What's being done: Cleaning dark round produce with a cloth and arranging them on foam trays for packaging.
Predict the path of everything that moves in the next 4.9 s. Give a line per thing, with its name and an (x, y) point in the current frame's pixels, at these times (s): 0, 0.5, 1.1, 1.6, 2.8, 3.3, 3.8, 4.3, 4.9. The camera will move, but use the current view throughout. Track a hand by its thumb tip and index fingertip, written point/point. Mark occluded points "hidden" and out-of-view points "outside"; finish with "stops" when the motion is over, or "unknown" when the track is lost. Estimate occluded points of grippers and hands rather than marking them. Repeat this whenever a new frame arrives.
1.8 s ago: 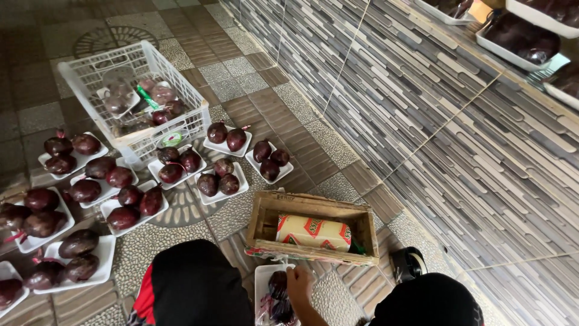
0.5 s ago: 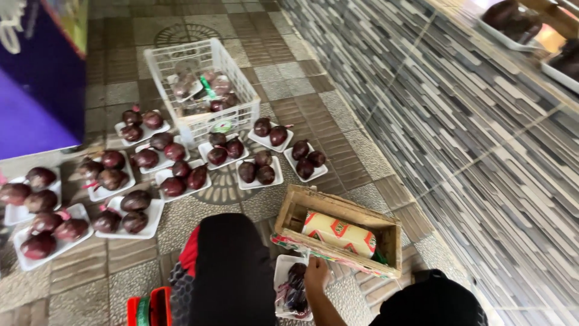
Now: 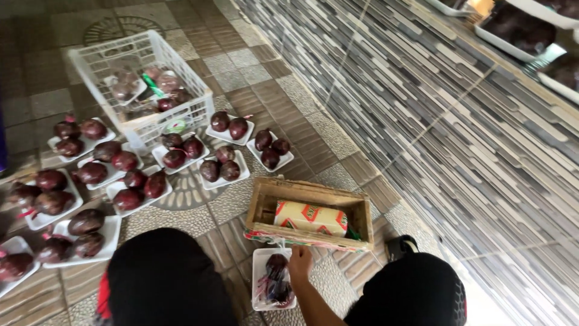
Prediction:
yellow cloth: hidden (268, 243) (287, 219) (305, 230) (305, 218) (306, 213) (304, 213) (309, 207) (313, 164)
round dark red beet: (230, 170) (230, 170) (230, 170) (230, 170) (230, 170) (230, 170) (230, 170) (233, 171) (266, 168)
right hand: (296, 245)/(294, 256) (296, 236)/(293, 240) (317, 223)/(299, 216) (321, 225)/(315, 220) (323, 217)/(312, 209) (323, 214)/(314, 204) (327, 212)/(314, 204) (333, 215)/(320, 200) (321, 171)/(310, 171)

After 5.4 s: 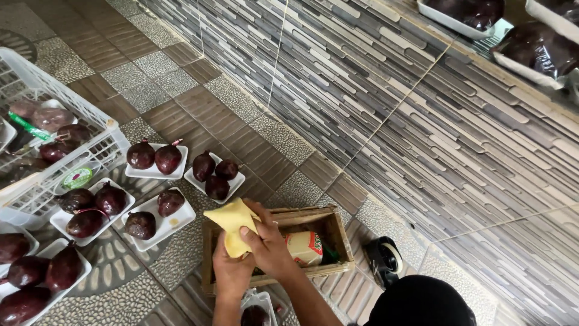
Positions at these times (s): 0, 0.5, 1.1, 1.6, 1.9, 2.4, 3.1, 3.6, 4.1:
yellow cloth: (234, 225) (242, 228) (285, 205) (273, 216) (264, 226) (244, 222) (245, 226) (236, 221) (262, 231)
round dark red beet: (220, 231) (238, 248) (244, 235) (248, 237) (238, 231) (236, 241) (231, 241) (233, 247) (179, 212)
left hand: (254, 250)/(237, 221) (264, 254)/(242, 221) (258, 251)/(230, 210) (254, 257)/(236, 215) (221, 237)/(228, 220) (229, 246)/(233, 222) (213, 234)/(227, 227) (239, 247)/(230, 226) (193, 213)/(168, 207)
right hand: (247, 229)/(239, 222) (262, 218)/(251, 210) (284, 219)/(281, 210) (269, 221)/(263, 228) (275, 220)/(265, 216) (250, 229)/(240, 219) (250, 229)/(243, 237) (244, 225)/(237, 225) (269, 214)/(266, 215)

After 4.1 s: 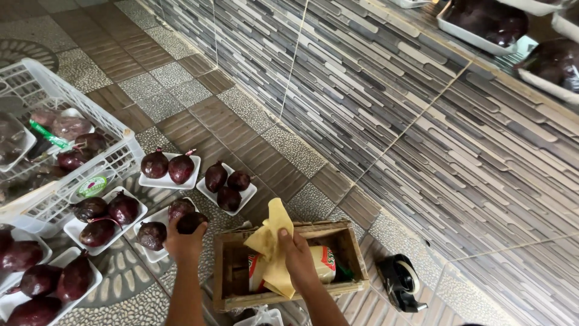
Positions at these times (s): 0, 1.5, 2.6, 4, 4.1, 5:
yellow cloth: (275, 246) (271, 242) (265, 239) (267, 243) (271, 245) (261, 223)
dark beet with rough brown top: (180, 208) (178, 195) (247, 247) (248, 250) (254, 244) (250, 258)
left hand: (204, 224)/(179, 217) (189, 199)/(167, 189) (221, 242)/(238, 234) (220, 232)/(244, 233) (225, 231)/(241, 234) (246, 242)/(237, 234)
right hand: (282, 229)/(279, 229) (277, 230)/(267, 231) (264, 227)/(268, 226) (266, 233)/(257, 239) (269, 231)/(263, 246) (268, 237)/(265, 226)

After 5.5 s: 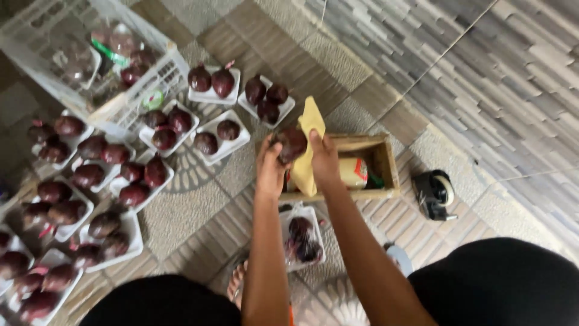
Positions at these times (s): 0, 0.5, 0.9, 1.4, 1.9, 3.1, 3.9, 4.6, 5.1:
yellow cloth: (309, 145) (310, 143) (301, 128) (305, 138) (304, 139) (293, 142) (303, 142) (303, 153) (302, 149)
dark beet with rough brown top: (290, 144) (291, 139) (286, 141) (287, 143) (285, 139) (271, 145) (286, 145) (225, 142) (227, 136)
left hand: (280, 141)/(278, 131) (291, 138)/(280, 124) (289, 139)/(277, 131) (289, 135)/(276, 128) (285, 136)/(275, 127) (270, 140)/(263, 126) (300, 165)/(279, 130) (237, 144)/(217, 154) (232, 142)/(214, 143)
right hand: (313, 129)/(313, 132) (315, 126)/(305, 134) (302, 131)/(301, 126) (304, 130)/(304, 129) (313, 134)/(305, 147) (300, 135)/(295, 144) (309, 124)/(308, 129) (317, 131)/(310, 135) (315, 130)/(309, 134)

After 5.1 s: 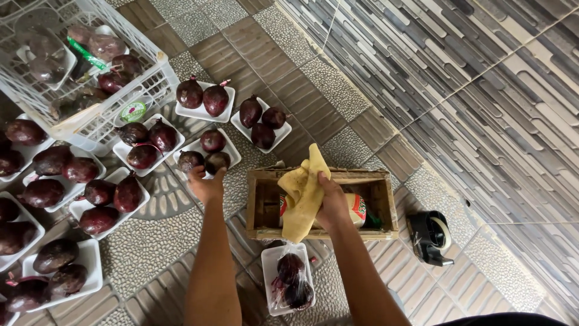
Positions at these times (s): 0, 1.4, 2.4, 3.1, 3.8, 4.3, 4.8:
yellow cloth: (303, 190) (298, 181) (290, 193) (308, 189) (306, 191) (310, 186) (282, 180)
dark purple-brown beet: (190, 162) (287, 187) (290, 204) (291, 196) (290, 188) (282, 186) (285, 200)
left hand: (222, 169)/(201, 168) (287, 197)/(273, 172) (292, 194)/(283, 180) (280, 194)/(292, 194) (279, 187)/(283, 175) (270, 184)/(276, 179) (278, 179)/(275, 181)
right hand: (319, 171)/(311, 174) (299, 182)/(297, 175) (307, 187)/(300, 172) (320, 172)/(319, 174) (314, 177)/(303, 184) (315, 180)/(307, 184) (301, 186)/(304, 163)

